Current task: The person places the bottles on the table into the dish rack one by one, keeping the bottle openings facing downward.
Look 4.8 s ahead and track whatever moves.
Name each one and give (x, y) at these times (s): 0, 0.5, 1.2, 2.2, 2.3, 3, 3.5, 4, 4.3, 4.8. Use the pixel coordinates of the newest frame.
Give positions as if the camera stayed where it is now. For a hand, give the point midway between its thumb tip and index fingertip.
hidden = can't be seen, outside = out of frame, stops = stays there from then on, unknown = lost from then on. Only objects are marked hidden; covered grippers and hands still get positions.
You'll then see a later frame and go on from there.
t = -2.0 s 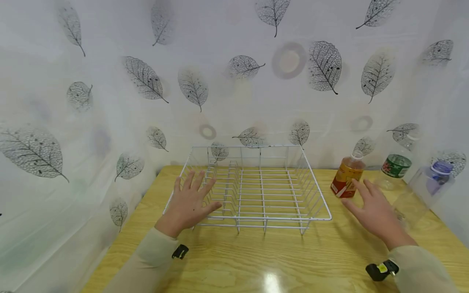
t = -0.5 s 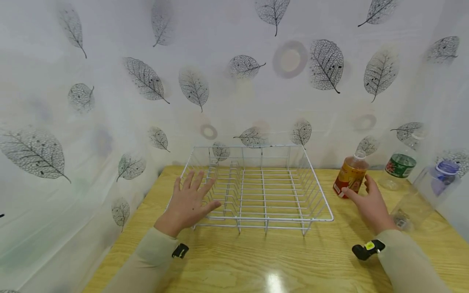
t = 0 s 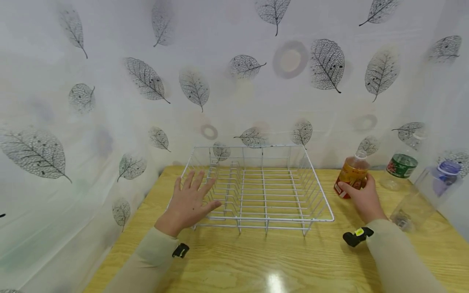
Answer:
plastic bottle with red and gold label: (353, 176) (352, 175) (353, 174) (350, 172) (348, 170) (326, 163) (297, 171) (273, 183) (265, 186) (266, 190)
right hand: (355, 176) (352, 175) (353, 179) (349, 177) (348, 176) (329, 168) (304, 175) (283, 186) (276, 189) (270, 191)

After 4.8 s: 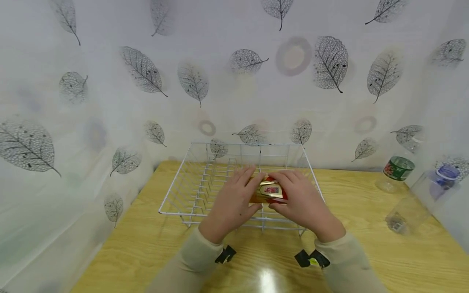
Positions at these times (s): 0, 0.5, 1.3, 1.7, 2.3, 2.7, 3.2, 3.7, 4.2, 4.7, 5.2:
plastic bottle with red and gold label: (265, 190) (264, 191) (265, 192) (267, 188) (265, 181) (269, 178) (276, 183) (277, 184) (284, 184) (294, 181) (297, 179)
left hand: (263, 191) (262, 192) (261, 193) (259, 190) (260, 183) (265, 183) (274, 188) (274, 190) (252, 186) (216, 184) (186, 177)
right hand: (269, 191) (267, 192) (267, 193) (274, 185) (289, 168) (288, 166) (282, 173) (280, 175) (286, 171) (295, 167) (300, 166)

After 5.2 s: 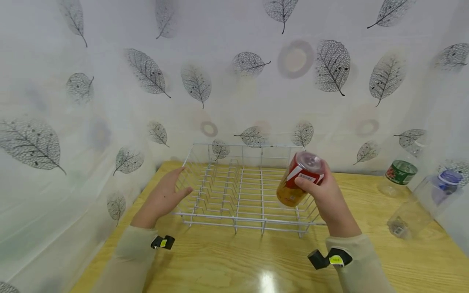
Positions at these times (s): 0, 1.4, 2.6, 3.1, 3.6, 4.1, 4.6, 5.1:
plastic bottle with red and gold label: (298, 181) (284, 173) (260, 147) (254, 151) stops
left hand: (187, 177) (177, 181) unknown
right hand: (301, 168) (285, 162) (262, 133) (257, 136) (258, 137) (257, 137) (261, 134) (271, 128)

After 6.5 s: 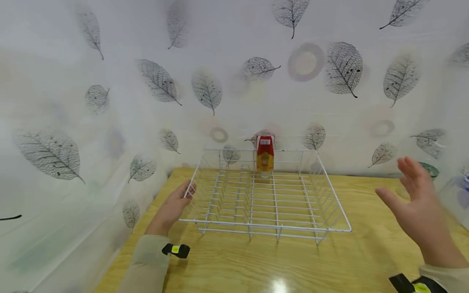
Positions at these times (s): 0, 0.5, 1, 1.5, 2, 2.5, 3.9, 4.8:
clear plastic bottle with purple neck: (453, 200) (453, 200) (453, 200) (453, 200) (442, 208) (443, 208) (408, 184) (325, 165)
left hand: (190, 187) (190, 187) (190, 187) (190, 187) (190, 187) (189, 187) (190, 185) (212, 176)

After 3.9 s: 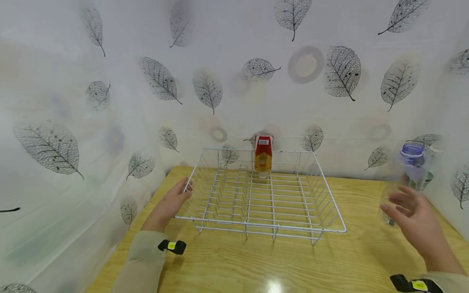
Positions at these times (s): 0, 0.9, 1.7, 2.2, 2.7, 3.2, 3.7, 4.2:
clear plastic bottle with purple neck: (402, 184) (322, 164) (272, 191) (270, 193) (270, 194) (270, 194) (269, 195) (273, 185)
left hand: (188, 183) (210, 175) (260, 191) (270, 197) (268, 198) (266, 197) (265, 198) (263, 188)
right hand: (391, 194) (332, 179) (286, 194) (280, 195) (276, 196) (274, 196) (275, 197) (293, 173)

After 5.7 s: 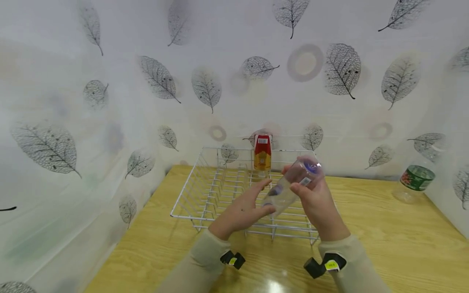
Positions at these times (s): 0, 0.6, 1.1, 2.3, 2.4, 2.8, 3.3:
clear plastic bottle with purple neck: (291, 187) (299, 185) (303, 185) (306, 185) (308, 183) (307, 172) (299, 159)
left hand: (275, 192) (234, 180) (204, 181) (187, 184) stops
right hand: (293, 171) (306, 165) (310, 163) (313, 162) (314, 160) (311, 149) (303, 136)

